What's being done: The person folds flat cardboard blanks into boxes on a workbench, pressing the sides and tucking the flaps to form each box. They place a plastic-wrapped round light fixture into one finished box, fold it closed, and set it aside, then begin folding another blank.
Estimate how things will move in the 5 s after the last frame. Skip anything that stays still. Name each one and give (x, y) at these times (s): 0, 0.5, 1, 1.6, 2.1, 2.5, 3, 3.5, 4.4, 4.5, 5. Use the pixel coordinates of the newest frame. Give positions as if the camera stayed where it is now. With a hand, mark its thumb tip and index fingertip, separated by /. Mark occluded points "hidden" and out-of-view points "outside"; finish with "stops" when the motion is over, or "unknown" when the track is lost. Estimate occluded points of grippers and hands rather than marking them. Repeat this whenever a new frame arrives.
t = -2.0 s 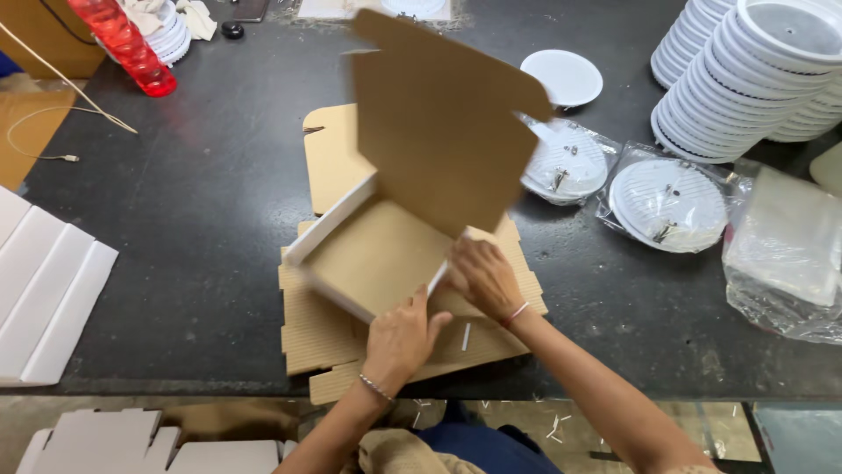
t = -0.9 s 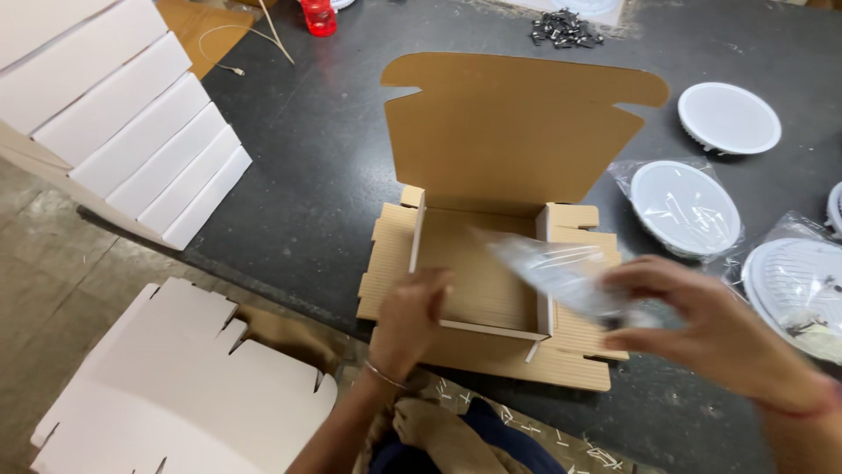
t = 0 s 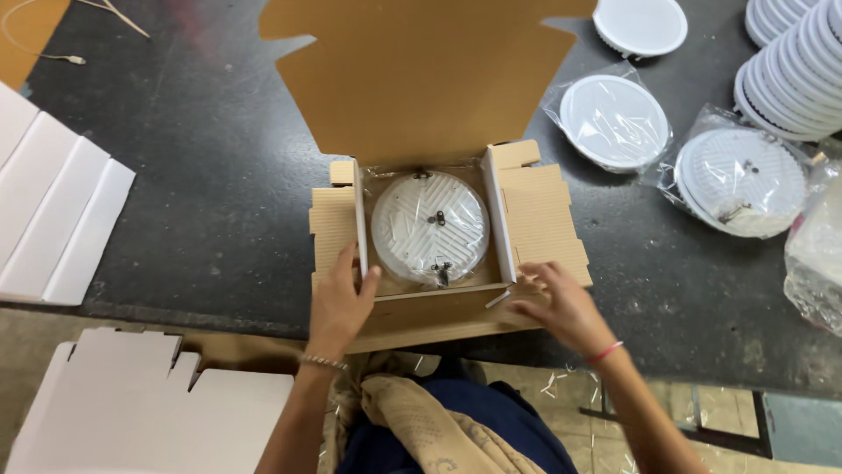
white and brown cardboard box: (429, 198) (430, 189) (440, 183) (447, 219) (441, 223) (445, 171) (437, 110) (440, 98) (441, 99) (439, 98) (433, 106)
small white cardboard scrap: (499, 299) (493, 389) hidden hidden hidden hidden hidden hidden hidden hidden hidden
left hand: (373, 263)/(353, 240) (373, 253)/(359, 232) (342, 88)/(321, 63) (349, 200)/(370, 179) (393, 305)/(385, 241) (374, 191)/(335, 126) (352, 75)/(348, 52) (355, 17)/(350, 20) (359, 20)/(353, 15) (357, 29)/(345, 12) (355, 73)/(347, 59)
right hand: (514, 302)/(523, 269) (522, 300)/(540, 316) (527, 82)/(544, 62) (544, 204)/(526, 182) (510, 291)/(505, 238) (542, 164)/(539, 147) (545, 77)/(540, 49) (544, 27)/(543, 24) (544, 37)/(542, 14) (539, 38)/(537, 17) (525, 76)/(530, 58)

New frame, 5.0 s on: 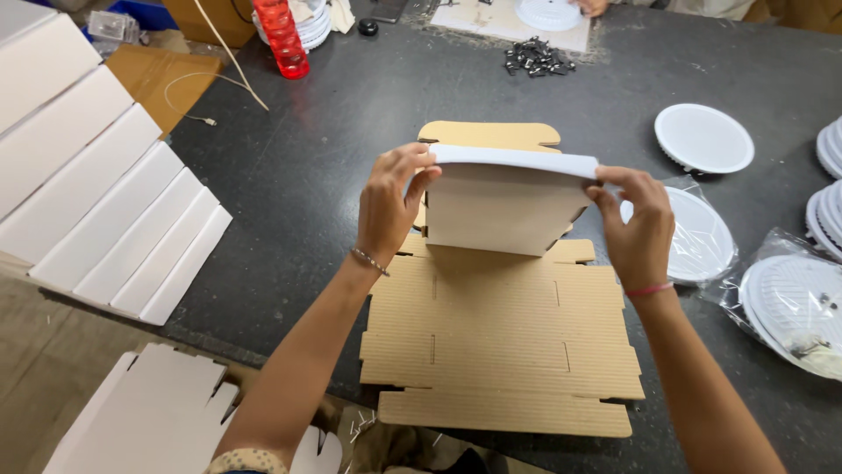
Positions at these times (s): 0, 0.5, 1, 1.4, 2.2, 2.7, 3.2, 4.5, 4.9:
white and brown cardboard box: (500, 200) (500, 201) (499, 200) (496, 201) (492, 264) (477, 288) (227, 173) outside hidden
left hand: (437, 167)/(432, 156) (431, 195)/(433, 159) (434, 193)/(415, 170) (408, 218)/(407, 216) (470, 352)/(492, 335) (462, 334)/(457, 328) (223, 364)/(236, 324) (194, 415)/(207, 398) (358, 373)/(351, 349)
right hand: (591, 188)/(598, 173) (582, 189)/(593, 178) (579, 182)/(588, 171) (578, 184)/(586, 171) (631, 165)/(613, 192) (557, 298)/(541, 298) (346, 209)/(323, 186) (89, 144)/(112, 65) (489, 293)/(492, 280)

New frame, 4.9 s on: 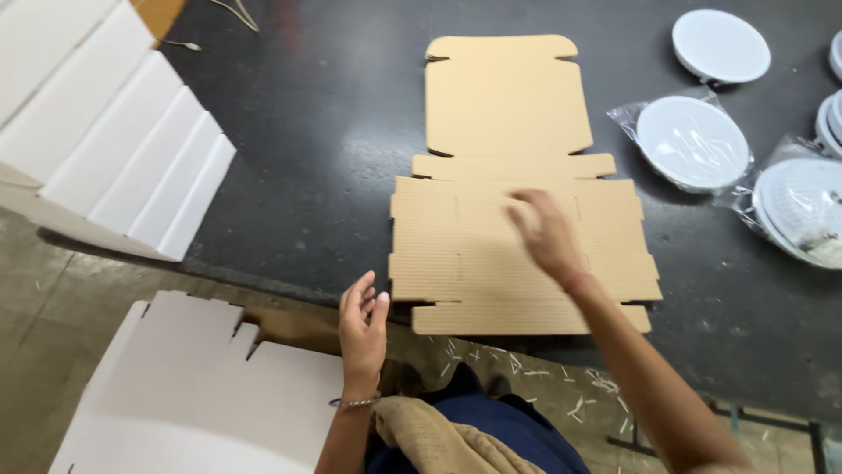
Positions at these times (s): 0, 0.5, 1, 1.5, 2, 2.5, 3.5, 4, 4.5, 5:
white and brown cardboard box: (513, 198) (524, 208) (564, 209) (523, 207) (535, 192) (526, 204) (518, 201) (522, 201) (553, 195) (576, 205)
left hand: (383, 295)/(373, 275) (381, 286)/(362, 269) (375, 273)/(359, 258) (429, 288)/(428, 299) (532, 298)/(508, 259) (456, 164)/(448, 180) (472, 163)/(465, 172) (431, 148)/(449, 161) (489, 363)/(469, 326) (480, 296)/(465, 271)
right hand: (510, 209)/(512, 196) (619, 283)/(635, 270) (687, 260)/(663, 243) (604, 277)/(595, 264) (515, 299)/(543, 262) (586, 169)/(569, 177) (557, 167)/(552, 181) (621, 143)/(589, 167) (581, 339)/(579, 323) (540, 360)/(542, 323)

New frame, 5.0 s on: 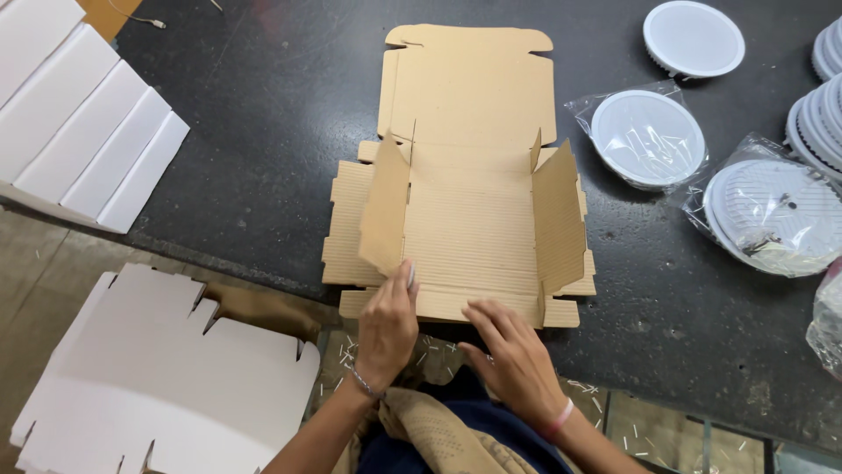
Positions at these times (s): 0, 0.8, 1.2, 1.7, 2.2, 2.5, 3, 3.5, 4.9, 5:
white and brown cardboard box: (471, 191) (478, 182) (486, 179) (492, 189) (494, 192) (498, 193) (479, 176) (479, 170) (479, 159) (487, 162)
left hand: (416, 282)/(406, 257) (392, 116)/(416, 121) (397, 135)/(426, 152) (427, 163)/(421, 156) (441, 170)/(418, 160) (446, 177)/(412, 149) (417, 175)/(395, 156) (415, 180)/(385, 168) (407, 172)/(401, 133) (444, 225)/(448, 190)
right hand: (466, 349)/(472, 312) (492, 285)/(489, 278) (493, 288)/(490, 281) (469, 293)/(434, 268) (464, 294)/(441, 278) (461, 295)/(468, 280) (460, 290)/(473, 260) (451, 256)/(455, 232) (534, 236)/(524, 204) (581, 210)/(556, 185)

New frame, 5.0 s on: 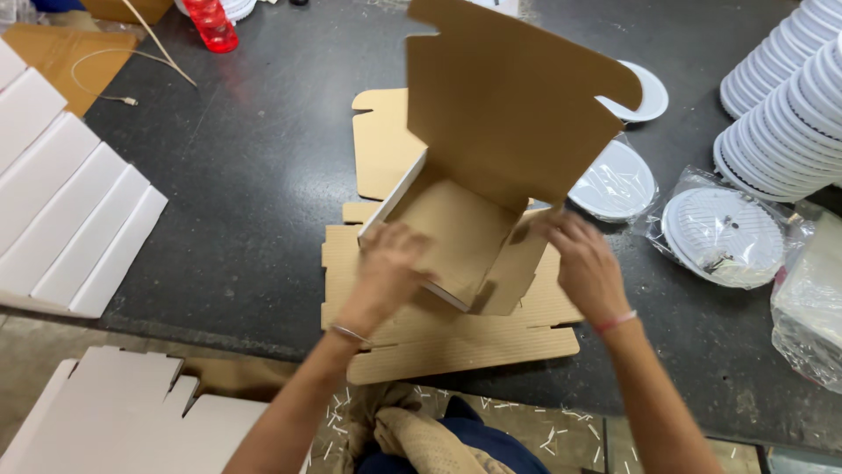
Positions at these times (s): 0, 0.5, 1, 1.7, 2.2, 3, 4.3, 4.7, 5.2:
white and brown cardboard box: (467, 211) (484, 222) (480, 221) (482, 222) (480, 218) (428, 222) (473, 221) (476, 223) (473, 274)
plastic-wrapped round light fixture: (612, 180) (612, 180) (612, 180) (612, 180) (612, 180) (639, 167) (465, 265) (465, 265) hidden
left hand: (432, 273)/(433, 239) (438, 282)/(439, 268) (461, 290)/(449, 286) (476, 294)/(462, 291) (484, 289)/(461, 290) (444, 309)/(452, 308) (397, 139)/(360, 101) (429, 151)/(410, 119) (404, 274)/(415, 264)
right hand: (560, 248)/(534, 227) (536, 282)/(519, 266) (526, 263)/(511, 264) (492, 293)/(496, 272) (483, 287)/(501, 272) (657, 154)/(653, 161) (577, 152)/(605, 133) (557, 153)/(573, 136) (560, 286)/(544, 267)

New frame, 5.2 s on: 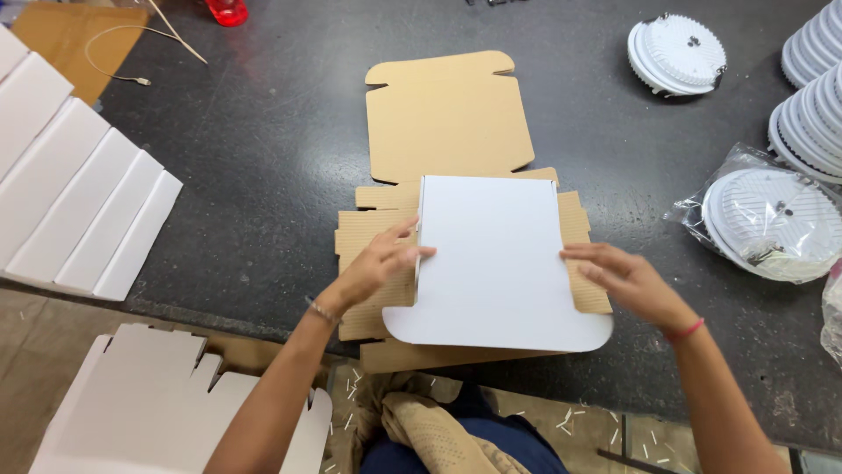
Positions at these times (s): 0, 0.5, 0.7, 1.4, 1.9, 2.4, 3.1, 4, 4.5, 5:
white and brown cardboard box: (491, 261) (488, 250) (495, 228) (502, 131) (503, 126) (503, 128) (503, 128) (504, 132) (505, 135) (503, 139)
left hand: (419, 260)/(431, 249) (429, 321)/(434, 256) (422, 276)/(409, 208) (426, 77)/(430, 71) (436, 40)/(427, 48) (436, 41)/(429, 45) (436, 44)/(430, 52) (423, 104)/(433, 59) (428, 105)/(437, 71) (435, 159)/(436, 107)
right hand: (583, 275)/(568, 254) (551, 330)/(552, 267) (575, 277)/(573, 230) (614, 103)/(607, 81) (615, 73)/(612, 74) (615, 82)/(615, 54) (613, 94)/(613, 67) (615, 109)/(617, 78) (608, 111)/(615, 77) (590, 149)/(600, 117)

